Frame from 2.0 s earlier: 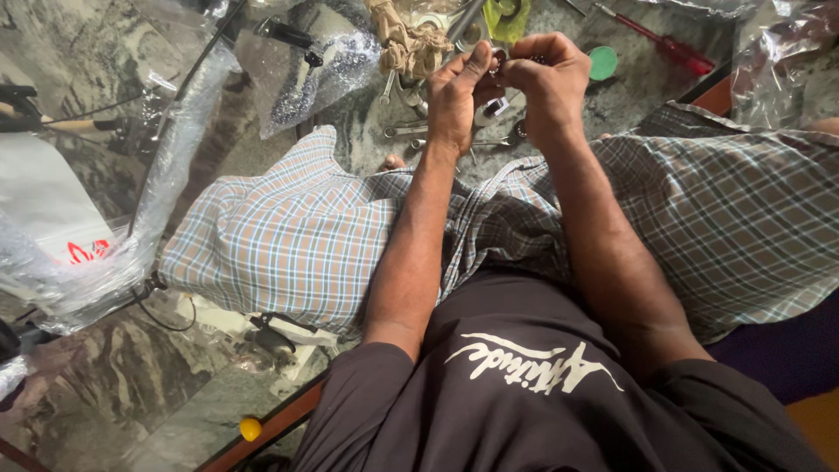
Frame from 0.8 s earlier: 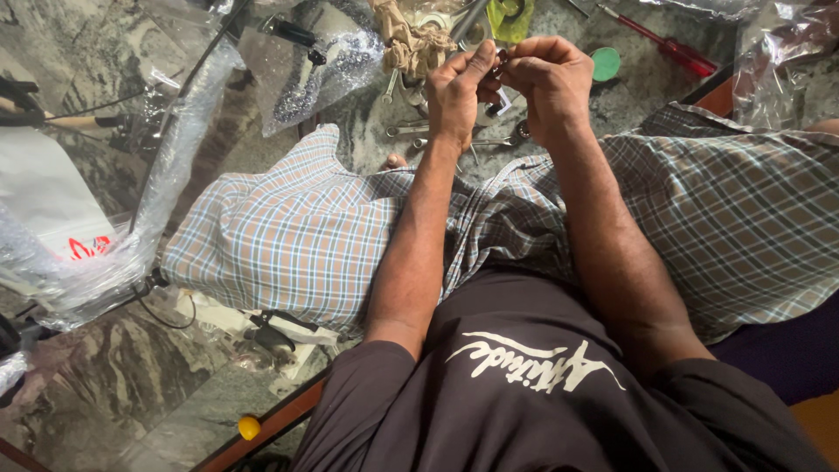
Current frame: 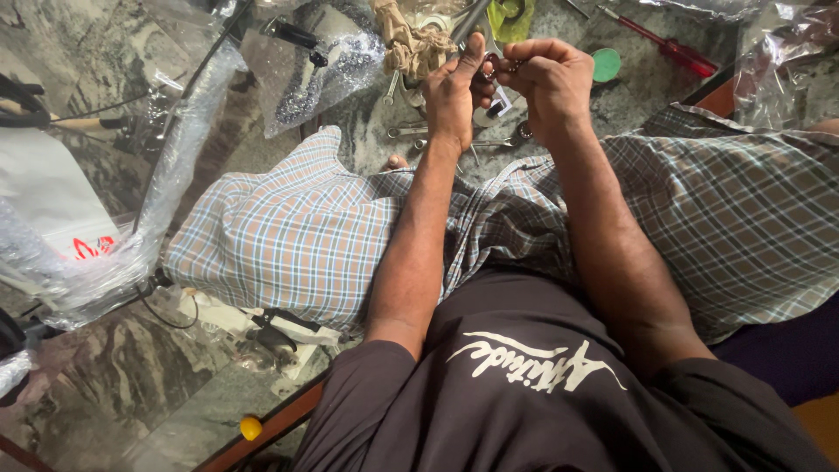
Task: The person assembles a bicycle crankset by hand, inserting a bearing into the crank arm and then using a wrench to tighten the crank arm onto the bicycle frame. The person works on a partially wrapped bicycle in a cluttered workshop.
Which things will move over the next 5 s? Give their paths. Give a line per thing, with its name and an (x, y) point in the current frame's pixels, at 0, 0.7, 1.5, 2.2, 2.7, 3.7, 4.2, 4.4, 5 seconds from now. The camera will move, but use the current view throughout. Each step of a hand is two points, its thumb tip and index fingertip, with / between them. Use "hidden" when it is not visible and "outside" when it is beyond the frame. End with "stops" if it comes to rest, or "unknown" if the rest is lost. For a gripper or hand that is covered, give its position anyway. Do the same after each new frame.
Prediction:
dark metal bearing cup: (490, 66) (491, 73) (492, 85) hidden hidden (523, 106) (523, 106) (523, 106) hidden
dark metal bearing cup: hidden hidden hidden hidden hidden (469, 84) (468, 79) (494, 55) (459, 68)
bunch of small steel ball bearings: (513, 66) (528, 63) (544, 60) (569, 66) (566, 68) (538, 63) (535, 56) (547, 36) (525, 46)
left hand: (473, 44)/(487, 69) (488, 44)/(493, 68) (490, 59)/(487, 75) (535, 100)/(531, 97) (537, 97)/(516, 80) (486, 97)/(482, 93) (491, 103)/(484, 84) (494, 46)/(502, 30) (434, 37)/(448, 37)
right hand: (520, 63)/(517, 49) (506, 66)/(512, 56) (552, 45)/(554, 35) (577, 49)/(582, 40) (571, 50)/(575, 42) (549, 53)/(547, 27) (545, 45)/(542, 23) (558, 41)/outside (534, 49)/(532, 26)

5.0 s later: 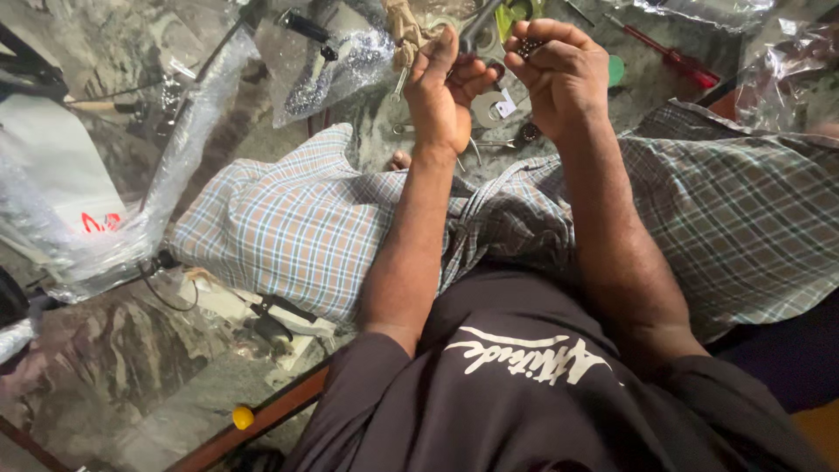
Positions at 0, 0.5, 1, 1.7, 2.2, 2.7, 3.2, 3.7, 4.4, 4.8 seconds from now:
dark metal bearing cup: (465, 66) (497, 62) (509, 61) (506, 63) (502, 61) (506, 64) (504, 57) (491, 61) (502, 63) (501, 66)
left hand: (442, 35)/(455, 36) (485, 42)/(499, 51) (501, 51)/(510, 56) (504, 45)/(507, 55) (490, 42)/(502, 61) (495, 46)/(505, 61) (489, 45)/(503, 58) (476, 33)/(489, 51) (493, 41)/(501, 60) (495, 45)/(502, 63)
right hand: (537, 50)/(535, 28) (532, 59)/(531, 43) (524, 57)/(530, 48) (517, 64)/(523, 52) (522, 60)/(530, 49) (526, 54)/(533, 45) (511, 56)/(526, 46) (531, 58)/(529, 46) (519, 58)/(525, 51) (518, 59)/(525, 53)

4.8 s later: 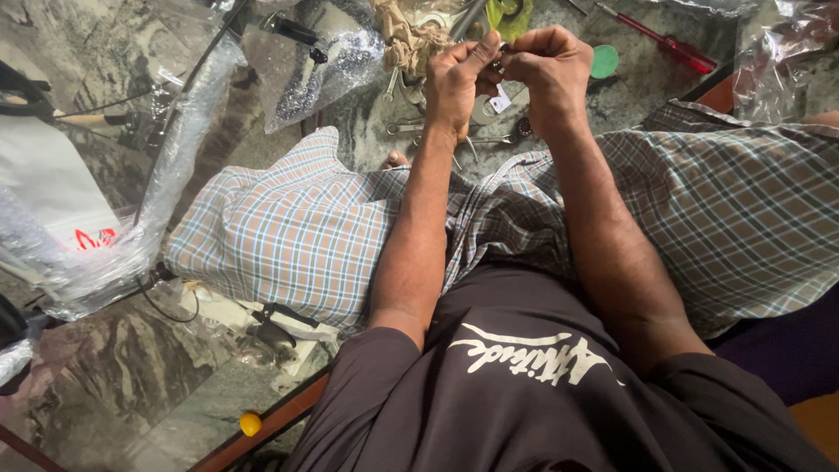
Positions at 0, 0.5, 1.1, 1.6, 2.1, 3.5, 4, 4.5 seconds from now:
dark metal bearing cup: (496, 60) (489, 57) (497, 57) (493, 53) (492, 53) (490, 59) (504, 88) (513, 106)
left hand: (489, 39)/(497, 57) (476, 33)/(488, 53) (489, 35)/(496, 54) (478, 31)/(492, 49) (481, 31)/(492, 47) (480, 36)/(489, 60) (506, 93)/(505, 95) (511, 118)/(512, 103)
right hand: (513, 53)/(521, 47) (525, 57)/(524, 35) (516, 51)/(516, 43) (516, 48)/(516, 33) (520, 46)/(517, 39) (510, 56)/(520, 46) (556, 36)/(565, 28) (563, 43)/(568, 33)

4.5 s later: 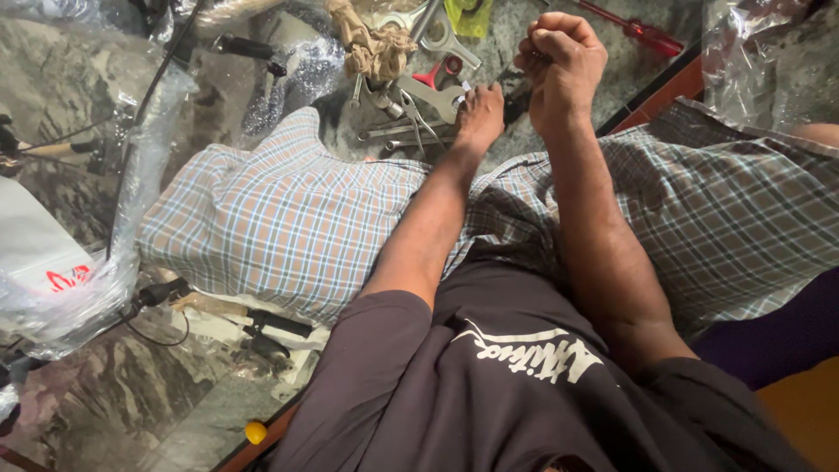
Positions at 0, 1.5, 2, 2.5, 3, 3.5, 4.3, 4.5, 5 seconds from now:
dark metal bearing cup: hidden (426, 77) (454, 68) (455, 58) (454, 60) (444, 67) (455, 64) stops
bunch of small steel ball bearings: hidden (469, 70) (465, 62) (470, 60) (475, 58) (480, 55) hidden hidden hidden
left hand: (495, 107)/(494, 91) (406, 64)/(421, 64) (441, 56)/(454, 51) (442, 48)/(456, 48) (444, 47)/(457, 49) (420, 43)/(441, 52) (439, 42)/(456, 58) stops
right hand: (542, 33)/(547, 21) (474, 61)/(473, 52) (478, 55)/(477, 45) (471, 54)/(475, 39) (464, 51)/(480, 44) (485, 48)/(478, 38) (469, 52)/(477, 45) stops

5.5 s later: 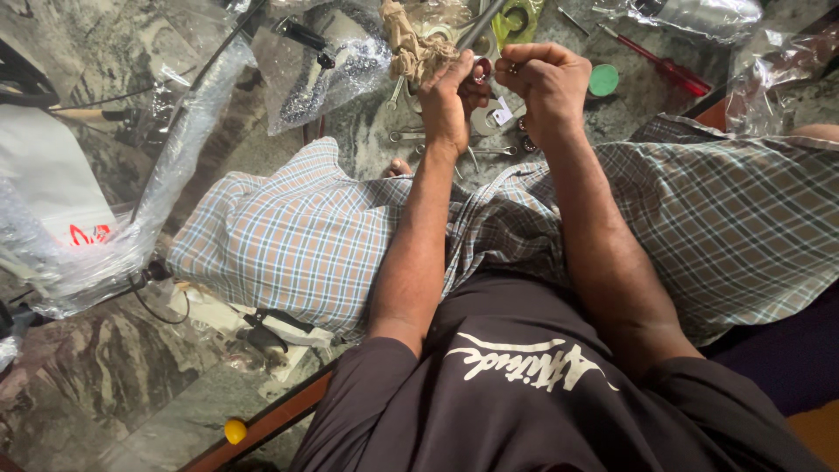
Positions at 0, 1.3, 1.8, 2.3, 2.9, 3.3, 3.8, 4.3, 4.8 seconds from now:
dark metal bearing cup: (478, 72) (474, 73) (485, 75) (404, 66) (391, 86) (379, 95) hidden hidden hidden
crumpled tan rag: (417, 50) (417, 50) (417, 50) (417, 50) (417, 50) (400, 78) (379, 113) (371, 139) (333, 159)
left hand: (464, 54)/(475, 59) (456, 46)/(473, 70) (474, 52)/(483, 71) (381, 56)/(400, 67) (370, 75)/(388, 86) (359, 87)/(376, 95) (359, 98)/(368, 84) (328, 117)/(337, 127) (351, 101)/(358, 117)
right hand: (517, 63)/(512, 51) (517, 64)/(507, 49) (499, 65)/(507, 59) (466, 86)/(467, 77) (459, 81)/(437, 50) (504, 55)/(495, 38) (410, 122)/(389, 102) (442, 129)/(449, 112) (433, 160)/(423, 138)

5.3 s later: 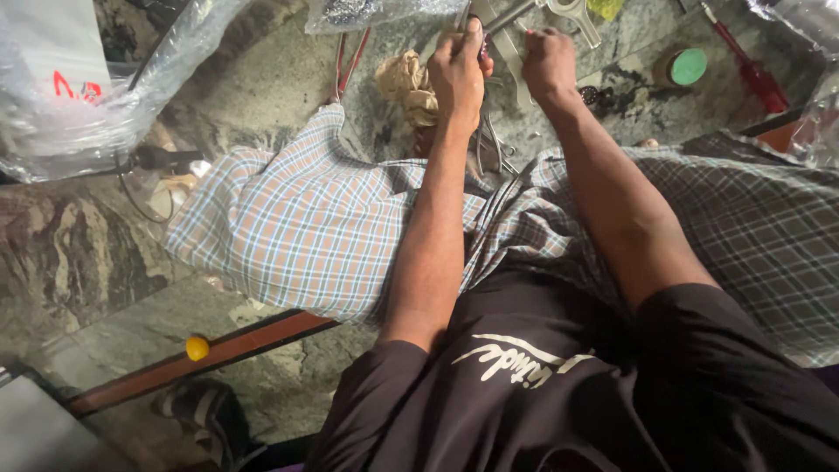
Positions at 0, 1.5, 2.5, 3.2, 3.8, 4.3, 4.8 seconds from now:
dark metal bearing cup: (481, 47) (514, 13) (562, 45) hidden hidden outside outside
small clear plastic packet: hidden hidden outside outside outside outside (558, 23)
left hand: (471, 24)/(479, 46) outside (547, 24)/(539, 40) (543, 39)/(544, 39) outside outside (549, 4)/outside
right hand: (530, 47)/(528, 48) (529, 1)/outside (572, 46)/(578, 30) (592, 103)/(604, 105) (593, 101)/(604, 105) outside/(614, 5) outside

